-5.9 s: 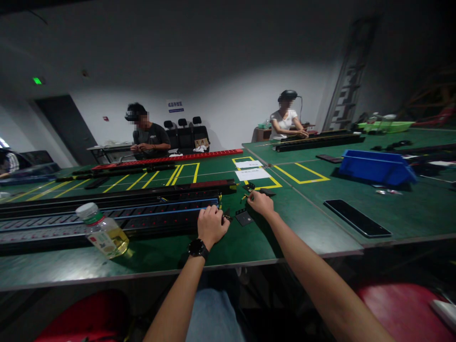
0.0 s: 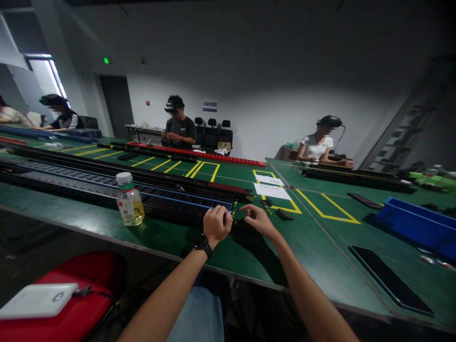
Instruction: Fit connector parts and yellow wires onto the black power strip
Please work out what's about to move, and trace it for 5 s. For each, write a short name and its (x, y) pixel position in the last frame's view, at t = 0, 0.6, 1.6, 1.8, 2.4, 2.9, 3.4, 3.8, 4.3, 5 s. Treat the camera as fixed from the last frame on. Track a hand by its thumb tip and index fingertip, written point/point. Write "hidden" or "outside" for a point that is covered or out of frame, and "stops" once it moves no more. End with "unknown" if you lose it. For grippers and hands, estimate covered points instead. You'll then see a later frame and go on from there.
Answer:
right hand: (245, 219)/(239, 212) (240, 226)/(233, 222) (258, 212)/(253, 210) (256, 214)/(252, 213) stops

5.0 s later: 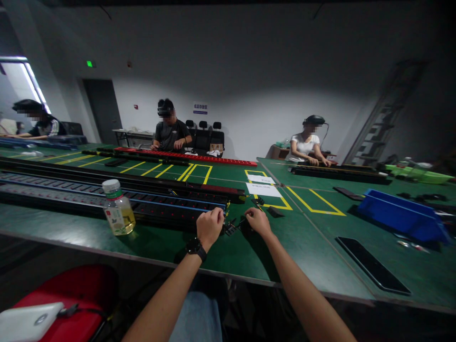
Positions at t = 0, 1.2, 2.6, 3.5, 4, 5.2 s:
left hand: (220, 213)/(222, 215) (220, 214)/(221, 216) (221, 208)/(222, 206) (227, 206)/(227, 208) stops

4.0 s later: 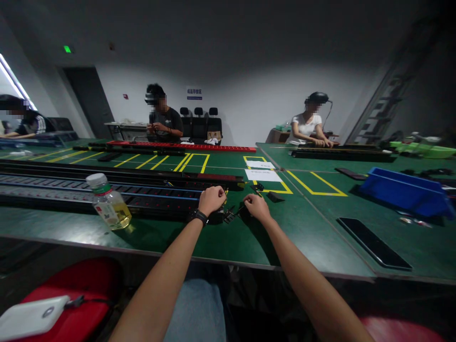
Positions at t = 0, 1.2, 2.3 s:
right hand: (247, 202)/(243, 202) (247, 202)/(243, 202) (238, 203)/(237, 205)

